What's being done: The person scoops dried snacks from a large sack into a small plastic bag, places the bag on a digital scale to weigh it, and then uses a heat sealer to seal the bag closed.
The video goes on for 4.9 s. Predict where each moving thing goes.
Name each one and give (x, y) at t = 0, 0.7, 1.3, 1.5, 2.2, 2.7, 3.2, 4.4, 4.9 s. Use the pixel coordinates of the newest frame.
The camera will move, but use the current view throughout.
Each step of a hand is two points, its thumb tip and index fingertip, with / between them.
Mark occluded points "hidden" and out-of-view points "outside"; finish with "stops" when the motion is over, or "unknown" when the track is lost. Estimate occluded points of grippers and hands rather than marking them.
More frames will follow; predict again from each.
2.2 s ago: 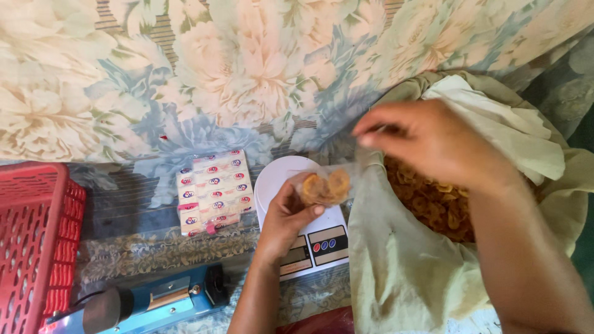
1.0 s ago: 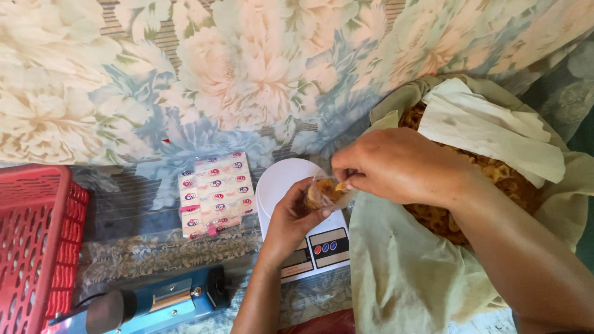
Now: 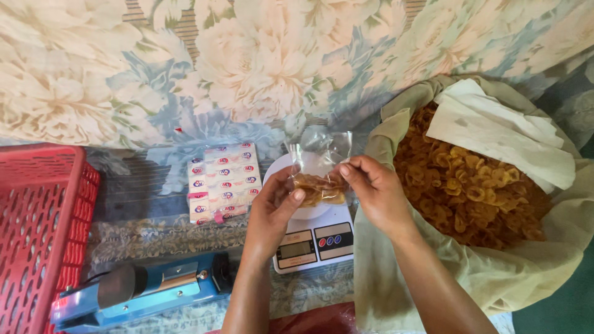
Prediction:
small clear plastic bag of chips: (320, 176) (307, 190) (320, 180) (320, 177) (312, 178) (317, 180) (324, 189) (322, 186) (325, 194)
golden dried chip: hidden hidden hidden hidden hidden (427, 150) (325, 170) hidden hidden
left hand: (302, 192)/(299, 168) (291, 181)/(286, 177) (308, 199)/(301, 170) (301, 187)/(300, 170) (300, 189)/(304, 173) (313, 199)/(311, 170) (324, 208)/(319, 179) (317, 207)/(318, 178) (327, 212)/(322, 183)
right hand: (345, 169)/(338, 174) (324, 174)/(317, 172) (341, 162)/(337, 158) (347, 155)/(340, 151) (435, 157)/(424, 148) (429, 154)/(429, 145) (332, 174)/(330, 165) (422, 152)/(423, 145) (337, 178)/(339, 171)

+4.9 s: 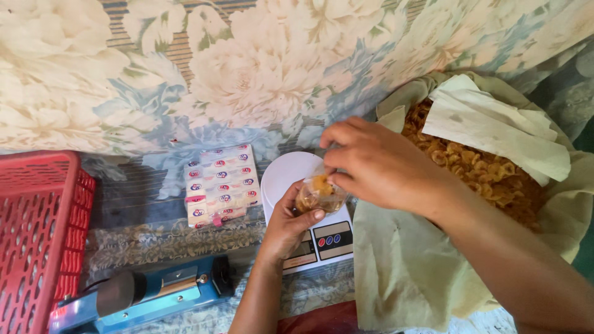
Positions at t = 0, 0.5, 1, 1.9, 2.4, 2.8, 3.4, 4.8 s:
small clear plastic bag of chips: (320, 193) (313, 194) (302, 192) (298, 192) (270, 174) (279, 175) (280, 178) (298, 177)
left hand: (323, 212)/(317, 182) (301, 196)/(309, 178) (278, 185)/(292, 180) (280, 184)/(286, 177) (241, 173)/(254, 169) (249, 171)/(262, 166) (249, 175)/(261, 168) (279, 171)/(289, 167)
right hand: (333, 179)/(334, 172) (341, 197)/(336, 185) (323, 187)/(323, 148) (317, 182)/(312, 179) (341, 235)/(324, 232) (344, 248)/(323, 240) (343, 229)/(326, 222) (318, 177)/(318, 165)

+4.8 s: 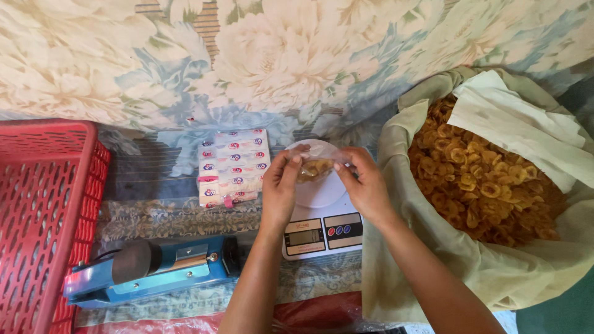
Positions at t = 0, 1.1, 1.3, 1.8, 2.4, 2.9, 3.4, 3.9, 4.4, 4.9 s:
small clear plastic bag of chips: (315, 166) (323, 192) (323, 192) (323, 192) (323, 192) (324, 188) (316, 169) stops
left hand: (296, 159)/(306, 155) (269, 160)/(277, 147) (267, 160)/(276, 147) (301, 187)/(290, 166) (299, 214)/(284, 196) (307, 205)/(294, 177) (292, 187)/(280, 165) (287, 181)/(273, 160) (296, 206)/(295, 175) (304, 218)/(298, 178)
right hand: (335, 168)/(336, 155) (367, 183)/(357, 159) (369, 183)/(358, 161) (369, 203)/(363, 181) (409, 194)/(406, 184) (346, 198)/(351, 183) (364, 171)/(367, 161) (441, 149)/(447, 142) (451, 147)/(449, 141) (436, 166)/(439, 157)

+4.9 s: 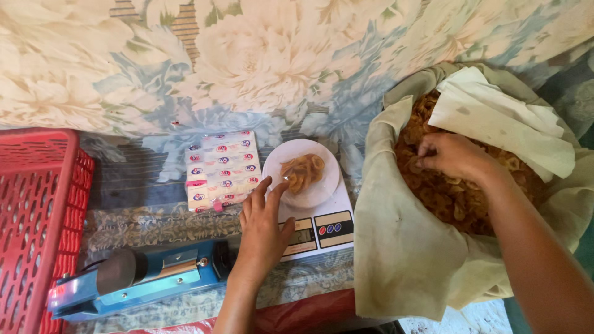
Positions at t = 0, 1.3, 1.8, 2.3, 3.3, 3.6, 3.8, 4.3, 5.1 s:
golden dried chip: hidden hidden hidden (426, 167) (313, 179) hidden hidden hidden hidden
left hand: (292, 223)/(284, 183) (291, 216)/(288, 179) (296, 204)/(293, 192) (302, 192)/(300, 185) (307, 174)/(303, 168) (307, 176)/(302, 170) (306, 173)/(301, 169) (306, 181)/(297, 167) (285, 170)/(279, 160)
right hand: (421, 164)/(424, 155) (445, 190)/(429, 178) (443, 195)/(429, 185) (436, 169)/(427, 154) (323, 193)/(325, 185) (319, 179)/(320, 169) (310, 181)/(309, 171) (402, 171)/(404, 154) (444, 186)/(438, 177)

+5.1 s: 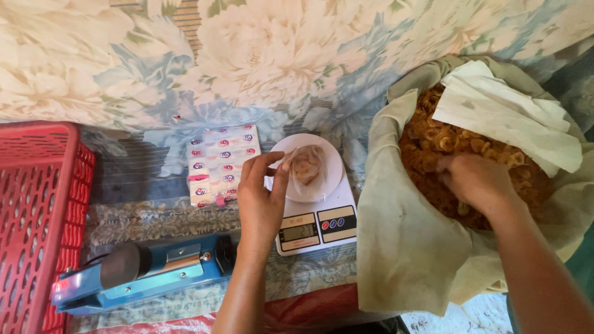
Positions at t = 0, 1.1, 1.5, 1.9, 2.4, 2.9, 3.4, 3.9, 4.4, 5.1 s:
left hand: (287, 164)/(281, 154) (291, 168)/(286, 157) (286, 171)/(280, 160) (281, 174)/(277, 162) (269, 173)/(255, 153) (275, 180)/(268, 158) (280, 179)/(273, 160) (279, 180)/(274, 161) (282, 181)/(275, 161) (280, 185)/(272, 166)
right hand: (446, 181)/(441, 172) (448, 170)/(450, 161) (371, 184)/(376, 174) (313, 175)/(317, 173) (398, 170)/(398, 161) (409, 173)/(406, 163) (459, 166)/(455, 156) (439, 166)/(434, 157) (443, 153)/(446, 134) (321, 198)/(310, 184)

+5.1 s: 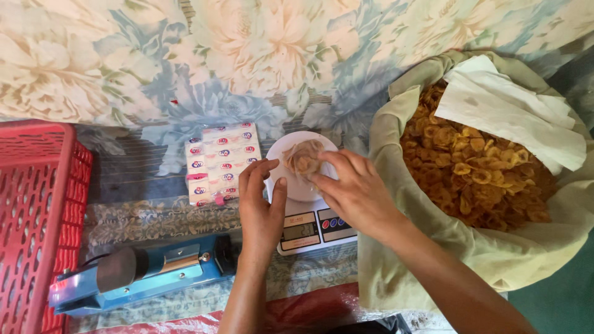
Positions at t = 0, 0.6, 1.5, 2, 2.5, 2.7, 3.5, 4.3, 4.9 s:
small clear plastic bag of chips: (303, 160) (303, 160) (303, 160) (303, 160) (303, 160) (303, 160) (307, 161) (304, 171) (313, 194)
left hand: (283, 182)/(275, 162) (271, 177)/(263, 158) (292, 195)/(297, 181) (263, 197)/(264, 162) (274, 190)/(272, 164) (279, 189)/(274, 166) (297, 176)/(286, 153) (288, 151)/(284, 146) (276, 172)/(269, 149)
right hand: (323, 195)/(313, 180) (403, 173)/(398, 165) (347, 185)/(335, 174) (397, 163)/(386, 153) (423, 158)/(419, 148) (474, 137)/(468, 129) (325, 176)/(333, 149) (340, 152)/(343, 145) (335, 197)/(331, 163)

